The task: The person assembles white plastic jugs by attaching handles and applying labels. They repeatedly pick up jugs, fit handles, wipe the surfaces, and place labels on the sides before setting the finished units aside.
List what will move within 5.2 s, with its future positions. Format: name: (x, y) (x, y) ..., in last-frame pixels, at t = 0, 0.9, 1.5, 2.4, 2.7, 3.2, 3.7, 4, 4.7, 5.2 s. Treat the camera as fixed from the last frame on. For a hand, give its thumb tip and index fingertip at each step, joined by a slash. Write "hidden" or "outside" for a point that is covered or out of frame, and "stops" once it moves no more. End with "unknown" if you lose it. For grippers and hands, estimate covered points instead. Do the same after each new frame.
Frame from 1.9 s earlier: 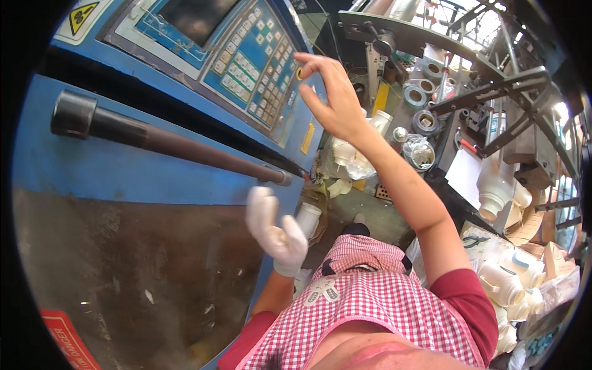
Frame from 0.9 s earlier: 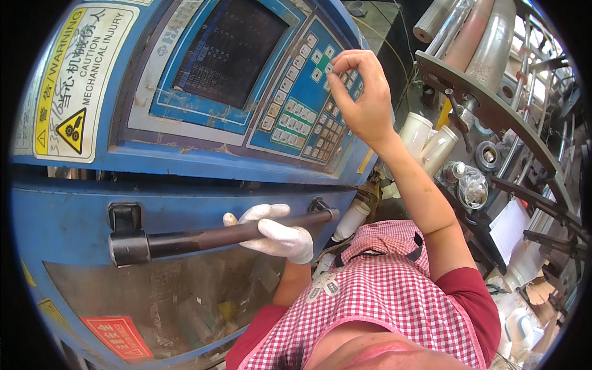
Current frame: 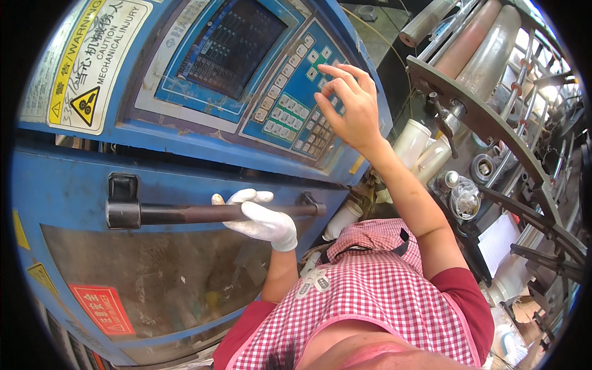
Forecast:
right hand: (321, 98)/(330, 97) (317, 129)/(329, 132) (316, 140)/(328, 143) (317, 140)/(329, 140) (316, 135)/(318, 121) (314, 140)/(316, 126) (314, 143)/(312, 121) (313, 143)/(311, 121) (314, 141)/(311, 112) (315, 151)/(321, 146)

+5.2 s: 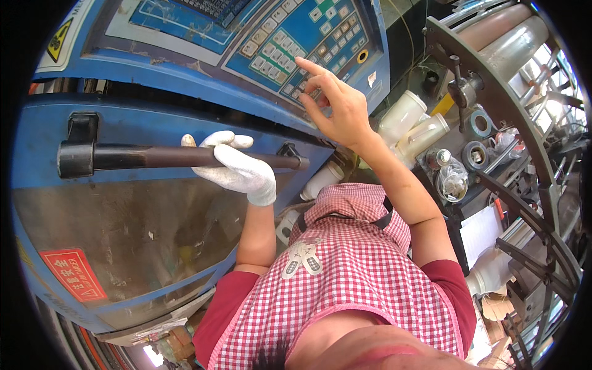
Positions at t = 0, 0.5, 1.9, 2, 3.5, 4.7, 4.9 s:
right hand: (306, 97)/(313, 92) (289, 109)/(297, 107) (296, 85)/(301, 80) (301, 79)/(306, 74) (323, 32)/outside (331, 37)/(336, 32) (328, 44)/(335, 33)

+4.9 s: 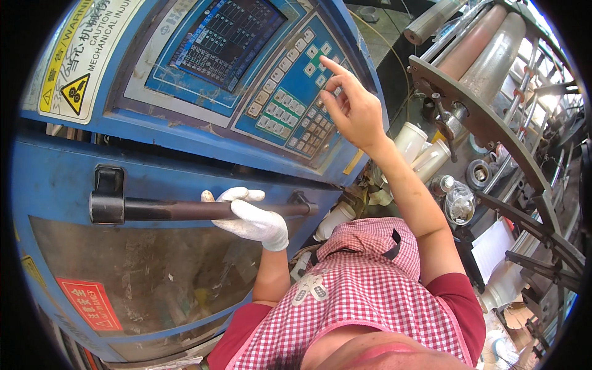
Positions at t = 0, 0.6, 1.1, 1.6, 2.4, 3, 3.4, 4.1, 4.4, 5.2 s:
right hand: (325, 96)/(329, 84) (311, 80)/(318, 71) (310, 85)/(307, 59) (319, 91)/(325, 86) (296, 101)/(295, 68) (302, 95)/(298, 63) (303, 101)/(303, 74) (305, 111)/(315, 107) (304, 113)/(312, 106) (311, 91)/(318, 72)

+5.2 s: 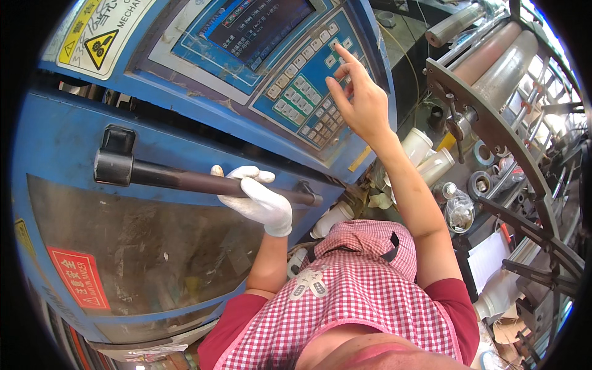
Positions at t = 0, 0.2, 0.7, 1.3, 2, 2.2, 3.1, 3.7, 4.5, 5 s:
right hand: (327, 82)/(337, 65) (335, 83)/(343, 57) (338, 77)/(347, 46) (339, 78)/(346, 56) (320, 144)/(329, 142) (315, 144)/(323, 142) (303, 145)/(310, 143) (307, 116)/(318, 116) (306, 133)/(312, 132) (347, 76)/(352, 55)

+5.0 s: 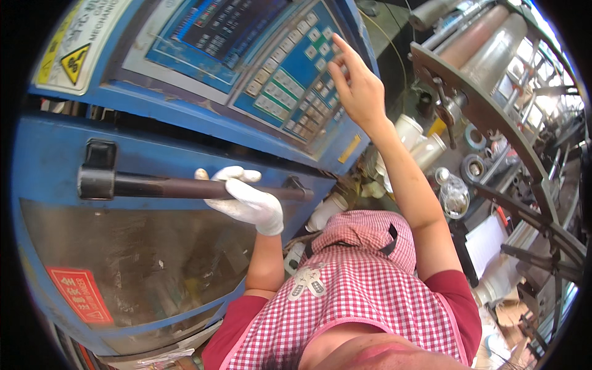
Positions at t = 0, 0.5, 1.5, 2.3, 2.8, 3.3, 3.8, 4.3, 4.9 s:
right hand: (331, 66)/(336, 44) (330, 63)/(332, 41) (335, 63)/(340, 37) (307, 121)/(311, 118) (294, 131)/(302, 130) (292, 127)/(301, 127) (291, 132)/(298, 131) (294, 141)/(302, 140) (285, 125)/(292, 123)

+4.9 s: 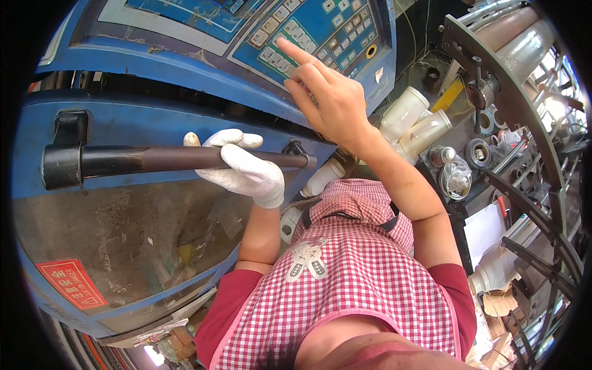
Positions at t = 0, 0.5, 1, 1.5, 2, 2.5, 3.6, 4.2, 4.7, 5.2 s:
left hand: (220, 146)/(184, 138) (219, 146)/(182, 140) (219, 143)/(180, 135) (221, 147)/(182, 139) (225, 142)/(187, 135) (222, 145)/(186, 137) (229, 143)/(190, 131) (213, 123)/(193, 102) (349, 201)/(354, 195) (331, 179)/(331, 176)
right hand: (292, 84)/(301, 82) (296, 83)/(306, 83) (348, 29)/(353, 5) (346, 21)/(355, 24) (349, 26)/outside (333, 40)/(339, 36) (372, 178)/(380, 181) (359, 279)/(363, 285) (391, 259)/(391, 265) (393, 259)/(389, 265)

